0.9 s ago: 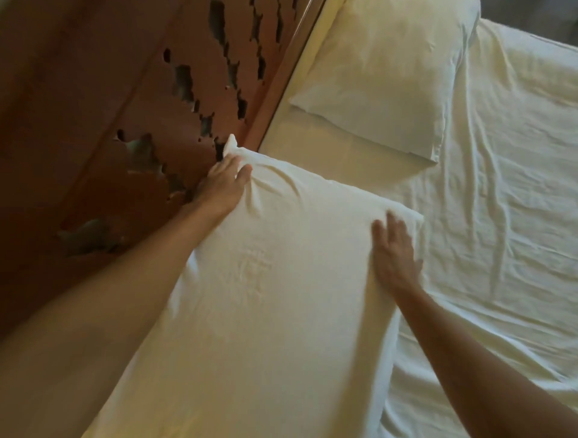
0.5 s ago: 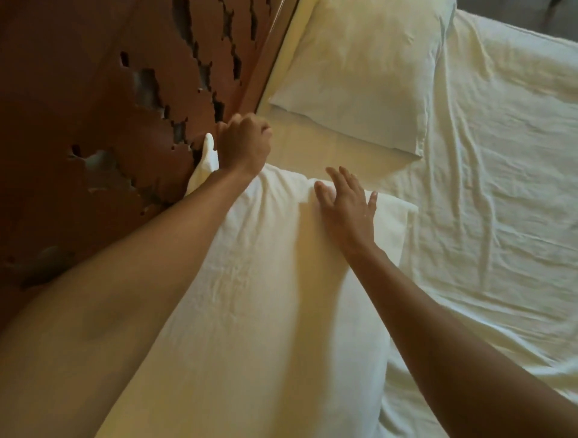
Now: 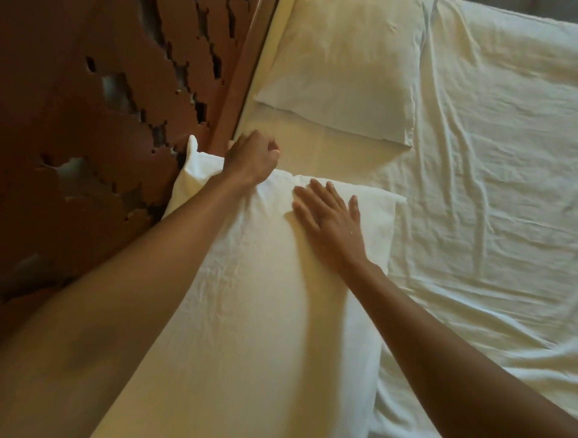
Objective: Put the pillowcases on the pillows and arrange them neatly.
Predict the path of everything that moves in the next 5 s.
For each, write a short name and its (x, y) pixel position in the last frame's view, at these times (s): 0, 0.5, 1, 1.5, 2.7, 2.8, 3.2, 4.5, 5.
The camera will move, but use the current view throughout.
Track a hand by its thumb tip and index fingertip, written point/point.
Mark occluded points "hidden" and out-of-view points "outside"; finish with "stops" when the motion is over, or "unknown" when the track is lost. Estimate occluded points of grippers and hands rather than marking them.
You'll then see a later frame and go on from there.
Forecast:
white pillow in pillowcase: (248, 348) (241, 371) (239, 376) (248, 376) (246, 388) (243, 385) (243, 379) (237, 372) (236, 392)
left hand: (275, 148)/(277, 149) (230, 164)/(213, 150) (372, 419)/(380, 412) outside outside outside outside outside outside
right hand: (303, 202)/(303, 183) (275, 266)/(277, 229) (372, 322)/(374, 308) (336, 329)/(336, 340) outside outside (372, 300)/(370, 308) (357, 238)/(337, 243) (350, 278)/(327, 277)

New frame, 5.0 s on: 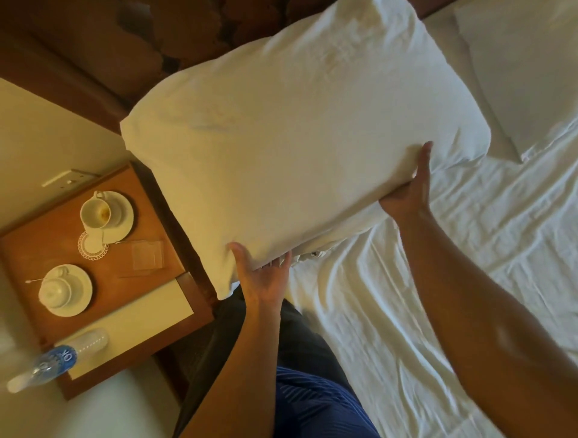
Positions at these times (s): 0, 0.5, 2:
left hand: (240, 239)/(259, 232) (245, 246)/(256, 234) (279, 141)/(264, 110)
right hand: (425, 144)/(400, 145) (419, 162)/(410, 157) (290, 130)/(288, 101)

